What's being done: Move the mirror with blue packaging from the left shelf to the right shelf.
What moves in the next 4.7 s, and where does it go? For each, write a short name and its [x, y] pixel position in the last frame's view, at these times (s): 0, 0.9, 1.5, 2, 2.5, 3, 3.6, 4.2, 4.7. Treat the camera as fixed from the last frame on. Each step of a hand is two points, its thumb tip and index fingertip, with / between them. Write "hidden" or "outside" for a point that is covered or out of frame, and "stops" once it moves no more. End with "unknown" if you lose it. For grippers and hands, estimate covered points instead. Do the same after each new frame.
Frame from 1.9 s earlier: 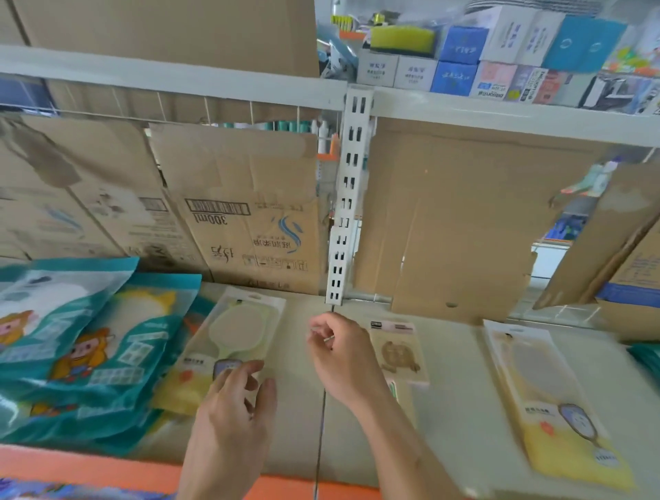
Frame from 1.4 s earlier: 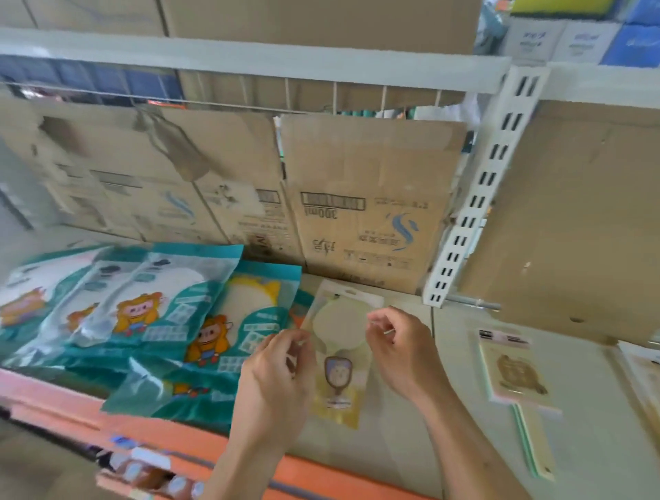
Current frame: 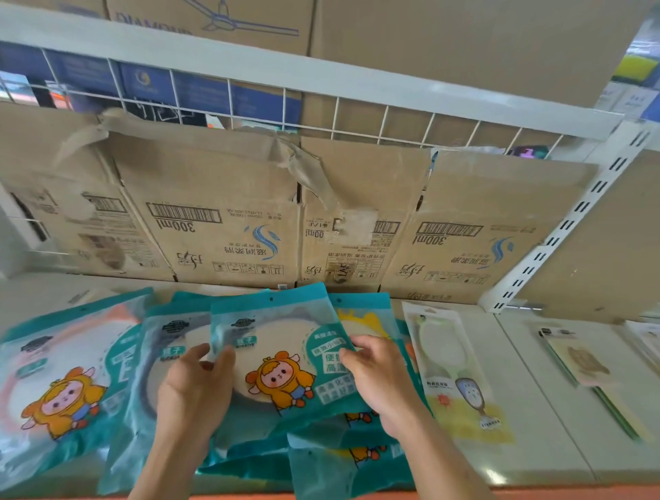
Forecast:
gray round mirror in teal packaging: [283, 357] [338, 378] [437, 383] [517, 399] [615, 431] outside outside outside outside
left hand: [228, 341]/[215, 343] [270, 340]/[295, 348] [386, 346]/[399, 340] [487, 358]/[485, 347] [587, 394]/[612, 397] outside outside outside outside
right hand: [341, 349]/[329, 354] [408, 360]/[396, 382] [521, 376]/[505, 391] [612, 402]/[596, 413] outside outside outside outside outside

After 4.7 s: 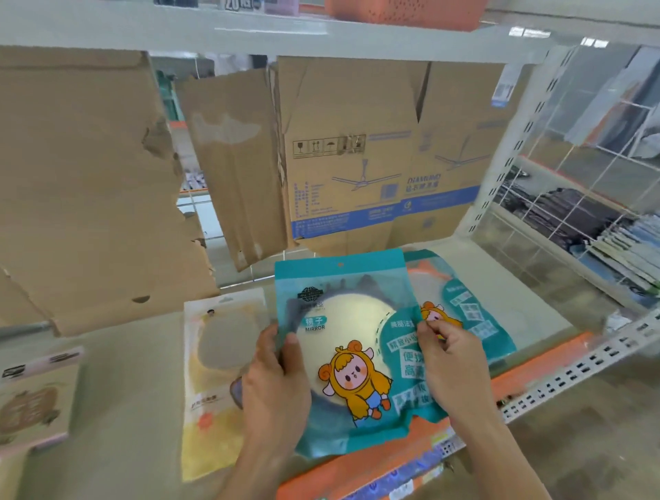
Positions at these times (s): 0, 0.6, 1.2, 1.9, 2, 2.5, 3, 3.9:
gray round mirror in teal packaging: [353, 348] [404, 317] [410, 314] [414, 312] [413, 310] [420, 297] stops
left hand: [287, 332]/[284, 317] [379, 309]/[369, 293] [390, 307]/[372, 298] [395, 310]/[378, 301] [381, 314]/[361, 297] [244, 397]/[194, 390] [213, 409]/[199, 394] [113, 442]/[132, 429]
right hand: [419, 321]/[406, 337] [473, 286]/[466, 302] [477, 284]/[470, 295] [478, 278]/[472, 270] [469, 272]/[464, 255] [360, 303]/[350, 290] [288, 353]/[284, 341] [252, 336]/[245, 328]

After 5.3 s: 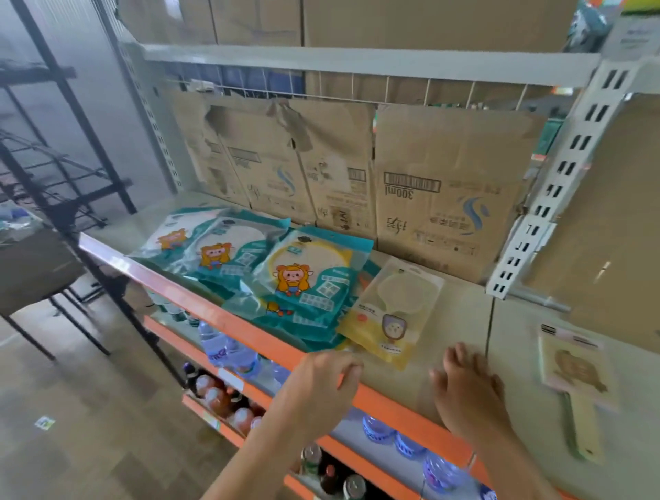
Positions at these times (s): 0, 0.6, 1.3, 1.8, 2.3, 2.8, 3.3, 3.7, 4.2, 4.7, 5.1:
yellow round mirror in teal packaging: [304, 272] [304, 272] [314, 275] [322, 275] [301, 267] [305, 277] [353, 302] [424, 337] [525, 390] [654, 445] outside
left hand: [357, 363]/[354, 376] [270, 269]/[265, 258] [277, 244]/[278, 254] [282, 246]/[285, 251] [270, 240]/[271, 240] [274, 247]/[286, 257] [312, 261]/[325, 272] [369, 289]/[382, 305] [445, 333]/[449, 362] [544, 364]/[571, 393] outside
right hand: [434, 365]/[446, 343] [369, 282]/[374, 269] [362, 264]/[361, 267] [367, 267]/[358, 280] [357, 261]/[344, 262] [364, 276]/[349, 280] [420, 314]/[403, 314] [501, 353]/[479, 354] [627, 412]/[596, 409] outside outside

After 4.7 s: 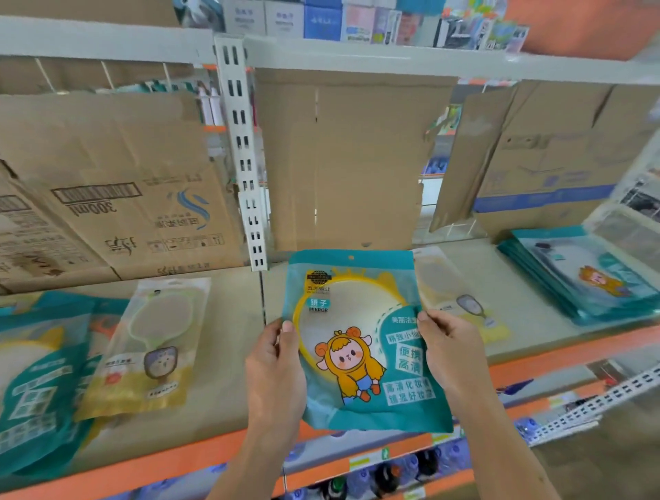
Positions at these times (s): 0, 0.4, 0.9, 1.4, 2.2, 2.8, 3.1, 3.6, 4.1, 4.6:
yellow round mirror in teal packaging: [361, 337] [414, 329] [454, 303] [494, 289] [523, 277] [546, 281] [545, 284] stops
left hand: [287, 322]/[310, 333] [360, 299]/[381, 302] [416, 274]/[436, 276] [465, 253]/[482, 254] [530, 245]/[545, 251] [570, 258]/[570, 255] [570, 259]/[562, 263] [572, 260]/[566, 270] [570, 267]/[552, 272] [569, 266]/[556, 271]
right hand: [419, 314]/[407, 328] [484, 307]/[469, 319] [522, 271]/[513, 276] [570, 255]/[559, 260] [612, 239]/[612, 245] [630, 248]/[626, 254] [625, 251]/[622, 260] [621, 253]/[610, 254] [624, 250]/[606, 253] [623, 248]/[615, 261]

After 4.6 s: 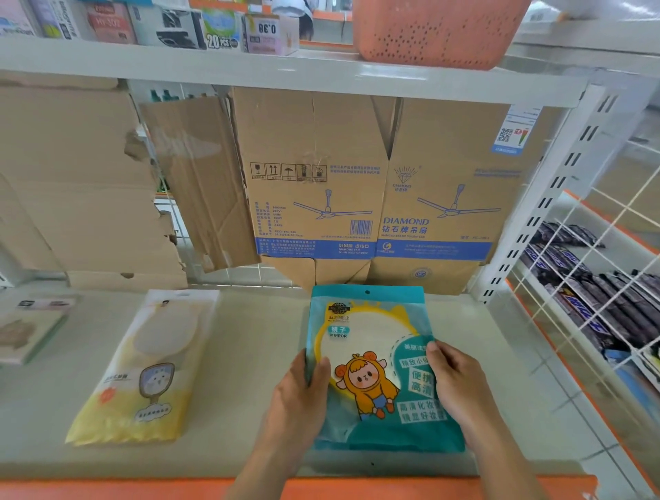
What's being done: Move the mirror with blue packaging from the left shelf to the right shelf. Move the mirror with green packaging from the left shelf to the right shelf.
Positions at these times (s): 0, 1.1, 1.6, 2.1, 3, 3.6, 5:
yellow round mirror in teal packaging: [376, 365] [371, 349] stops
left hand: [321, 352]/[324, 354] [193, 396]/[188, 366] [14, 445]/[35, 429] outside/[30, 419] outside outside outside
right hand: [427, 339]/[414, 357] [256, 347]/[272, 316] [99, 380]/[117, 356] outside outside outside outside

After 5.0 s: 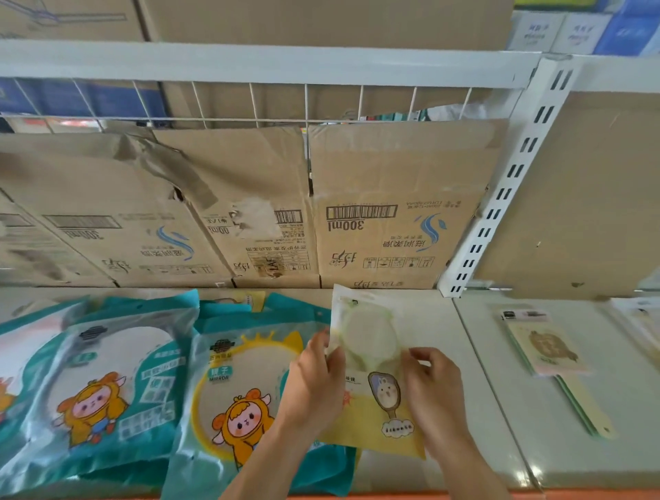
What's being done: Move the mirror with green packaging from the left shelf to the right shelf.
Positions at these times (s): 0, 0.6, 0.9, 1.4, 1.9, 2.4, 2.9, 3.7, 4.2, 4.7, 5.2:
green hand mirror in yellow-green packaging: [372, 369] [366, 386] [390, 395] [487, 404] [624, 422] outside outside outside outside outside outside
left hand: [336, 344]/[341, 338] [326, 359]/[333, 367] [348, 363]/[355, 369] [448, 371]/[450, 378] [585, 388]/[599, 399] outside outside outside outside outside outside
right hand: [402, 351]/[399, 351] [405, 370]/[399, 372] [432, 374]/[424, 377] [536, 383]/[526, 385] outside outside outside outside outside outside outside

